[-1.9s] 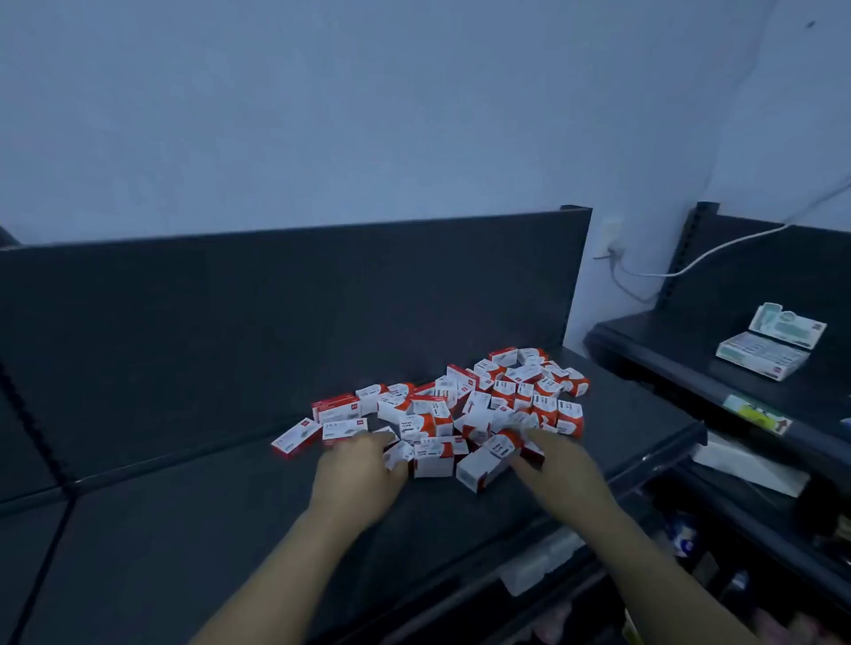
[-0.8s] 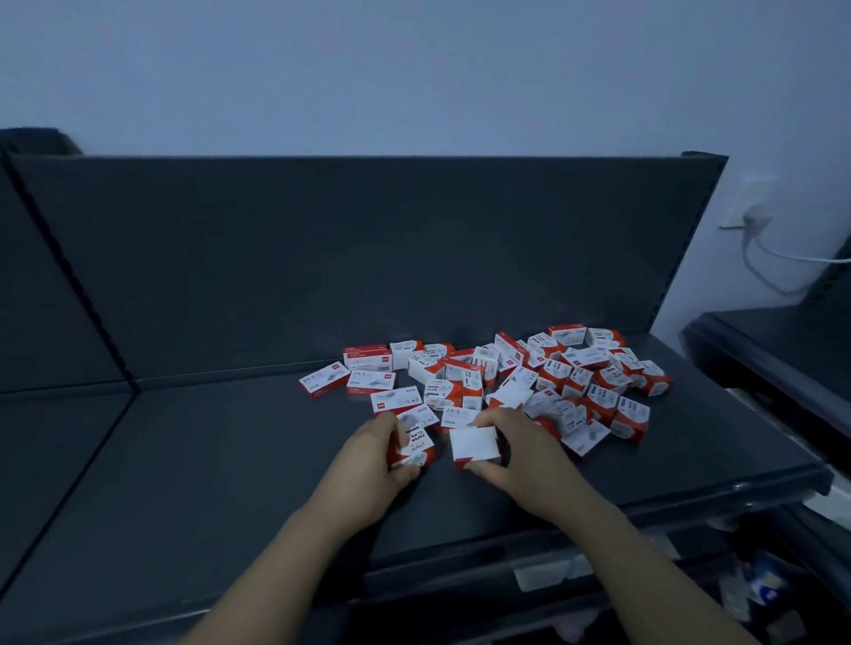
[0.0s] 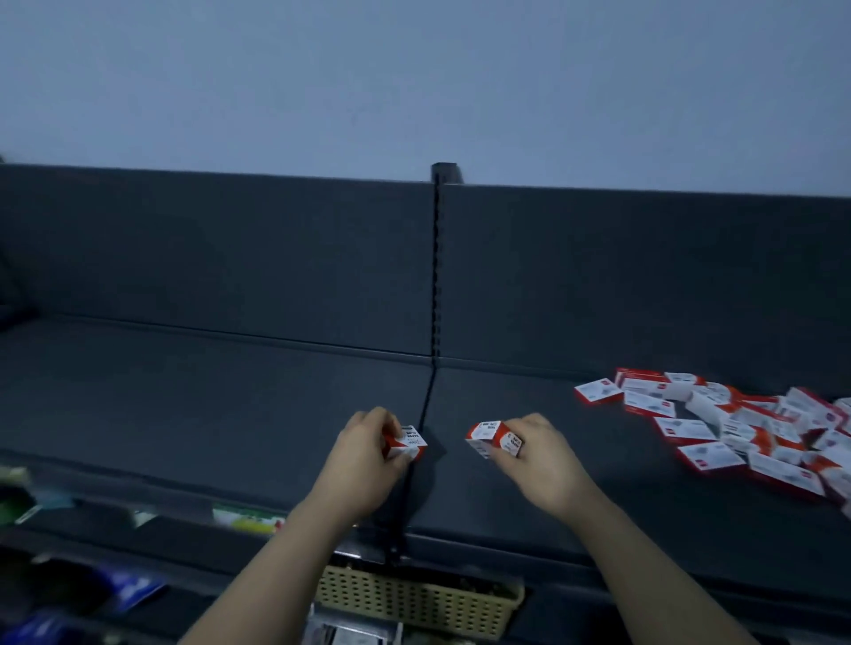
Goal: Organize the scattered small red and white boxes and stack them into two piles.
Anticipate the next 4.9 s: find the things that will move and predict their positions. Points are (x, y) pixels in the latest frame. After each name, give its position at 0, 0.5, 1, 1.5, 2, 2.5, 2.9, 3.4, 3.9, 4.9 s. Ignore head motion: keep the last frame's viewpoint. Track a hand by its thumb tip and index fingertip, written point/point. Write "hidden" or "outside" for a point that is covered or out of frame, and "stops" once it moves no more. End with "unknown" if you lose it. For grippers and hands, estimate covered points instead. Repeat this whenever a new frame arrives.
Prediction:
chunky orange and white box: (407, 443) (305, 410) (312, 387) stops
chunky orange and white box: (493, 439) (361, 413) (346, 392) stops
left hand: (413, 447)/(399, 437) (310, 415)/(285, 413) (314, 386)/(297, 390) (322, 379)/(328, 367) (410, 408)/(422, 389) (623, 484)/(629, 453) (815, 521)/(798, 481) (849, 459)/outside outside (693, 447)/(677, 430)
right hand: (489, 445)/(489, 440) (369, 403)/(374, 400) (356, 381)/(353, 382) (373, 382)/(383, 367) (473, 460)/(488, 450) (735, 572)/(752, 551) outside outside outside (741, 459)/(729, 429)

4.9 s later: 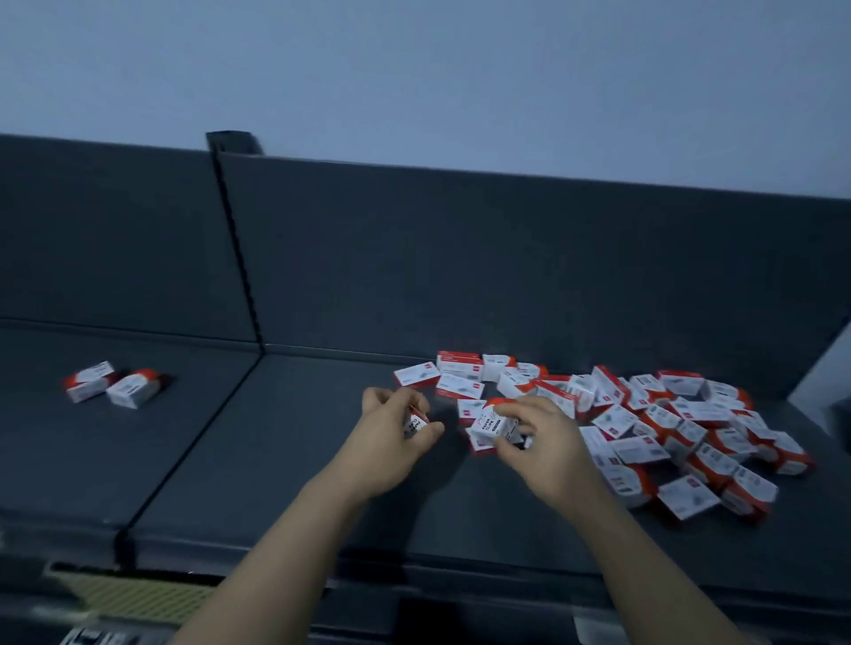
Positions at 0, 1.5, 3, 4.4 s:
chunky orange and white box: (416, 423) (62, 413) hidden hidden
chunky orange and white box: (493, 424) (123, 416) (112, 410) (112, 410)
flat red and white staple box: (471, 410) (471, 410) (471, 410) (395, 405)
flat red and white staple box: (494, 435) (494, 435) (494, 435) (456, 428)
left hand: (440, 429)/(431, 413) (56, 415)/(48, 395) (372, 407)/(381, 396) (383, 420)/(391, 394)
right hand: (494, 438)/(491, 410) (115, 428)/(118, 407) (446, 459)/(474, 431) (452, 441)/(454, 413)

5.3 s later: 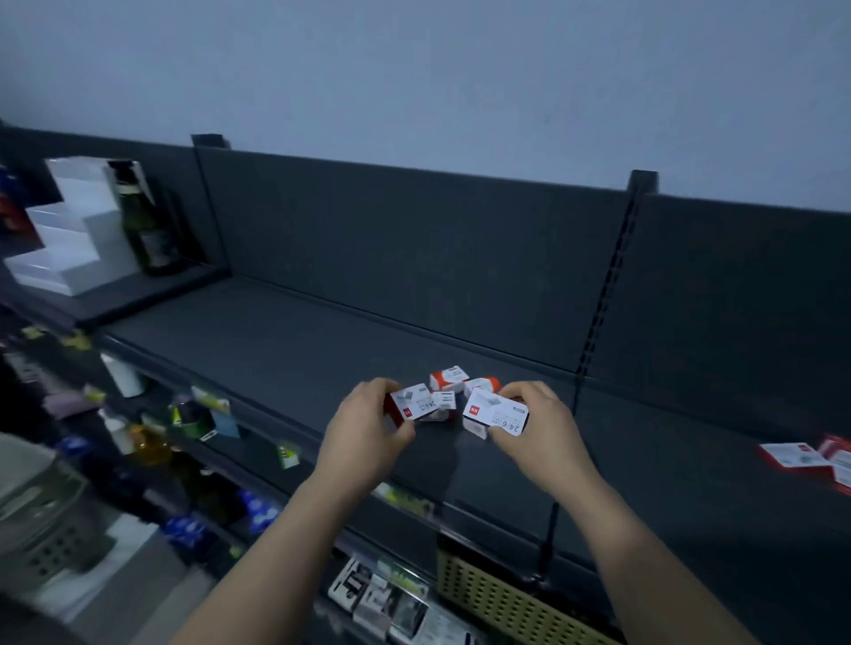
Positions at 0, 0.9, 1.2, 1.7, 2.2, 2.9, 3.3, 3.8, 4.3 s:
flat red and white staple box: (411, 402) (273, 332) (277, 320) (287, 314) stops
flat red and white staple box: (496, 412) (338, 337) (330, 333) (312, 329) stops
left hand: (412, 415)/(402, 386) (267, 338)/(263, 325) (271, 325)/(269, 314) (277, 318)/(277, 308) (279, 317)/(280, 308) (343, 341)/(355, 331) (442, 394)/(459, 385) (658, 497)/(670, 473) (794, 482)/(785, 470)
right hand: (496, 427)/(496, 404) (337, 344)/(340, 331) (329, 339)/(332, 328) (305, 333)/(314, 328) (298, 326)/(322, 322) (380, 365)/(389, 366) (491, 441)/(529, 428) (755, 613)/(793, 601) outside

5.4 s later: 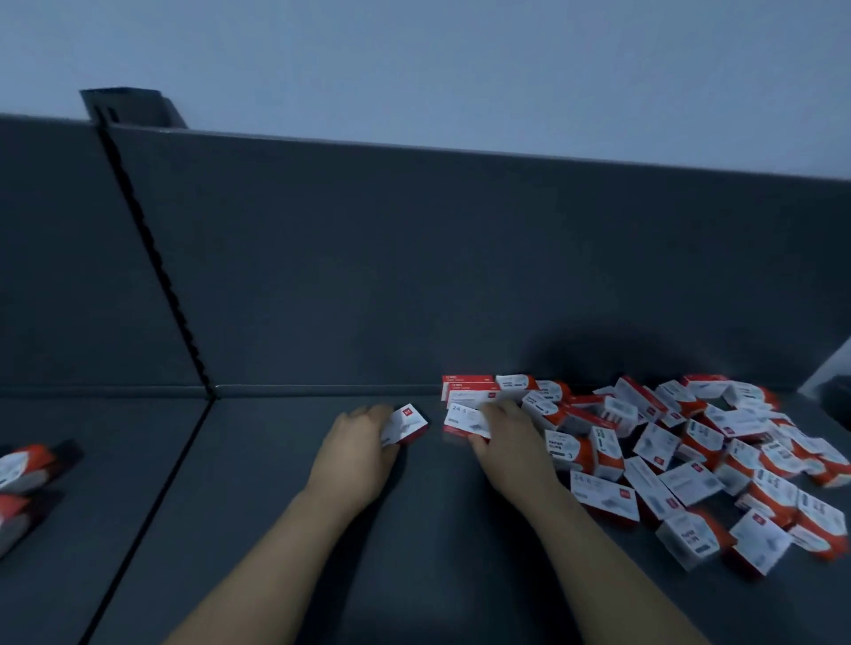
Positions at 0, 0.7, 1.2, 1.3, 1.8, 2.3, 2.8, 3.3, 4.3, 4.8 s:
flat red and white staple box: (404, 424) (147, 490) outside outside outside outside outside outside stops
flat red and white staple box: (467, 422) (252, 452) outside outside outside outside outside hidden hidden hidden
left hand: (391, 433)/(392, 416) (125, 512)/(125, 464) outside outside outside outside outside outside outside/(81, 577) (345, 561)/(369, 508)
right hand: (471, 426)/(477, 404) (260, 463)/(253, 438) outside outside outside outside outside outside outside outside/(478, 617)

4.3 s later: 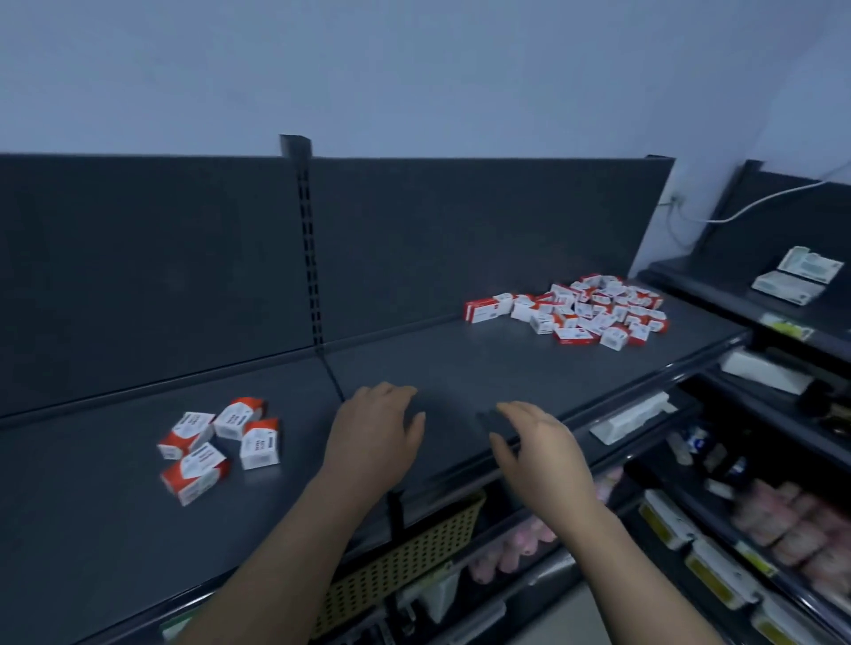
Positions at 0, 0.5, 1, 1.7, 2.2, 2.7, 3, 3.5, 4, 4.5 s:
flat red and white staple box: (484, 311) (484, 311) (484, 311) (490, 321) (503, 346) (481, 348) (429, 359) (203, 473) outside outside
flat red and white staple box: (574, 335) (574, 335) (574, 335) (568, 332) (565, 341) (537, 333) (490, 333) (301, 406) outside outside
left hand: (424, 402)/(417, 374) (503, 359)/(495, 343) (503, 316)/(499, 299) (486, 321)/(488, 311) (521, 343)/(504, 325) (500, 344)/(485, 325) (450, 355)/(436, 337) (225, 468)/(185, 449) outside outside
right hand: (494, 436)/(495, 406) (566, 385)/(564, 364) (569, 341)/(567, 325) (571, 334)/(564, 317) (562, 346)/(556, 323) (536, 340)/(529, 325) (489, 344)/(481, 331) (300, 419)/(286, 401) (9, 558)/outside outside

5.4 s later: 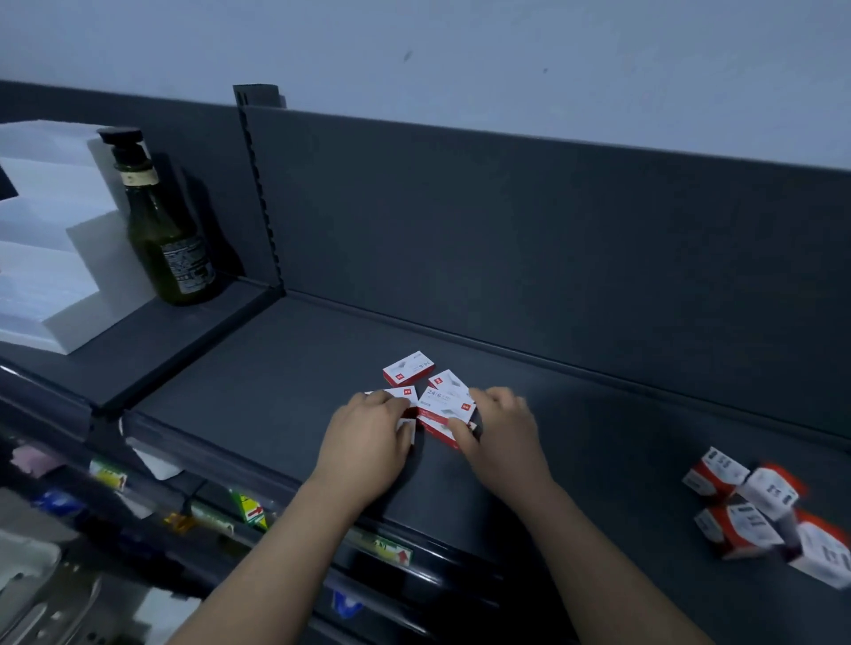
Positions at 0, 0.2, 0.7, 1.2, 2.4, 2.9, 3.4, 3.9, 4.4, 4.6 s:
flat red and white staple box: (403, 426) (374, 429) stops
chunky orange and white box: outside outside outside outside outside outside outside outside (815, 579) (771, 515)
left hand: (408, 414)/(411, 399) (458, 420)/(459, 407) (651, 509)/(645, 482) outside outside outside outside outside outside/(838, 549) (816, 536)/(783, 485)
right hand: (454, 416)/(467, 395) (518, 433)/(530, 400) (781, 575)/(777, 565) outside outside outside outside outside outside outside

